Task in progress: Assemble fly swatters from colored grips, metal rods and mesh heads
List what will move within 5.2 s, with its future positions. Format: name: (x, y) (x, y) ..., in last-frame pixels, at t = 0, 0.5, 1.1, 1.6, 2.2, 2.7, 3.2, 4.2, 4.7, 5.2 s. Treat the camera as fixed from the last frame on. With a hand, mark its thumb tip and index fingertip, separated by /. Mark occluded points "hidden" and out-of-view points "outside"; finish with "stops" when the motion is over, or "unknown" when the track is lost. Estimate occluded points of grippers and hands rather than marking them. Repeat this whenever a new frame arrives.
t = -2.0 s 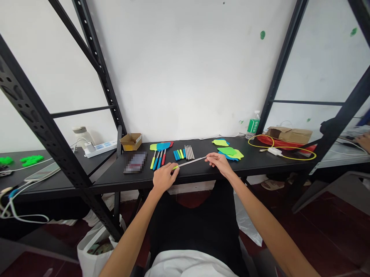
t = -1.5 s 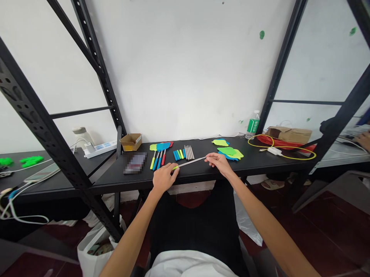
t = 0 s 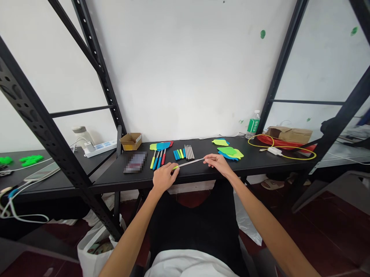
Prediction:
yellow-green mesh swatter head: (234, 152) (234, 152) (234, 152) (234, 152) (234, 152) (235, 153) (252, 155) (218, 157) (221, 159) (212, 159)
right hand: (206, 160)/(204, 159) (205, 162)/(201, 161) (203, 166)/(198, 162) (214, 157)/(211, 155) (241, 158)/(246, 163) (243, 157)/(244, 159) (259, 142)/(258, 143) (223, 162)/(222, 160) (221, 155)/(222, 156) (214, 155)/(213, 153)

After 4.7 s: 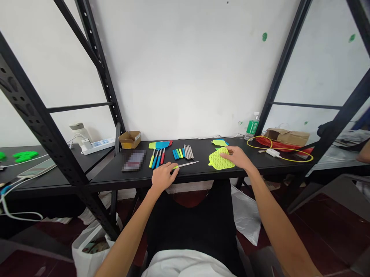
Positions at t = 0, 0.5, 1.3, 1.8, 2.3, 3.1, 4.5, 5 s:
yellow-green mesh swatter head: (221, 159) (213, 159) (212, 158) (212, 159) (211, 159) (209, 160) (205, 160) (200, 149)
right hand: (221, 155)/(222, 156) (214, 155)/(213, 153) (212, 153)/(210, 150) (211, 153)/(210, 152) (209, 154)/(209, 153) (208, 155)/(207, 154) (205, 158)/(205, 154) (204, 157)/(204, 154)

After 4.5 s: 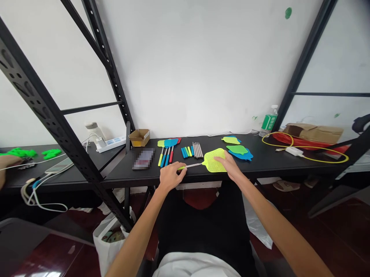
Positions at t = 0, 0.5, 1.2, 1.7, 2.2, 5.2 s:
yellow-green grip: (182, 168) (180, 167) (181, 169) (181, 170) (179, 168) (165, 159)
metal rod: (194, 165) (193, 167) (193, 167) (192, 167) (192, 168) (167, 149)
yellow-green mesh swatter head: (216, 161) (218, 166) (218, 167) (217, 168) (218, 171) (168, 140)
right hand: (214, 157)/(215, 153) (214, 157)/(214, 152) (212, 155)/(214, 155) (213, 160)/(216, 158) (218, 161)/(221, 159) unknown

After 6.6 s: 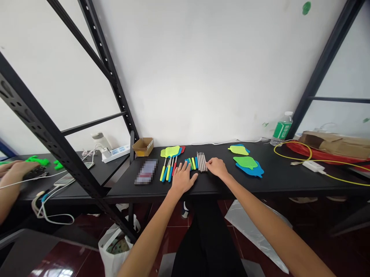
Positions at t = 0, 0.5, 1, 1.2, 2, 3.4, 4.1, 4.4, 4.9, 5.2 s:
blue grip: (187, 162) (185, 165) (186, 170) (185, 180) (190, 185) stops
metal rod: (206, 161) (206, 161) (233, 169) (234, 169) (229, 176) (217, 182) (216, 180) (217, 179) (214, 180) (214, 180)
left hand: (196, 175)/(191, 164) (193, 174)/(190, 167) (186, 176)/(188, 175) (182, 184)/(185, 181) (183, 188)/(188, 183) (185, 187)/(191, 186) (186, 188)/(190, 185) (186, 188)/(190, 183) (186, 188)/(190, 186) (186, 188)/(190, 186)
right hand: (207, 163)/(208, 168) (207, 164)/(209, 167) (231, 169)/(232, 173) (231, 171)/(231, 172) (232, 172)/(228, 173) (226, 178)/(220, 179) (226, 177)/(227, 171) stops

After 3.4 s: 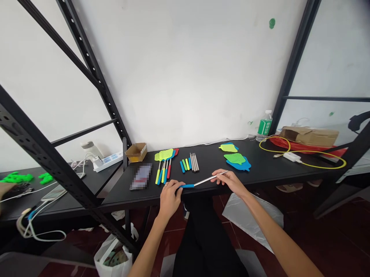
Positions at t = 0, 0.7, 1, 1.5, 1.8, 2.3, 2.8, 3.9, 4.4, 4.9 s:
right hand: (217, 174)/(212, 175) (217, 173)/(218, 167) (218, 171)/(218, 168) (218, 171)/(216, 168) (218, 171)/(216, 169) (220, 170)/(217, 170) (219, 170)/(219, 175) (219, 169)/(221, 178) (218, 171)/(216, 170) (219, 172)/(218, 172)

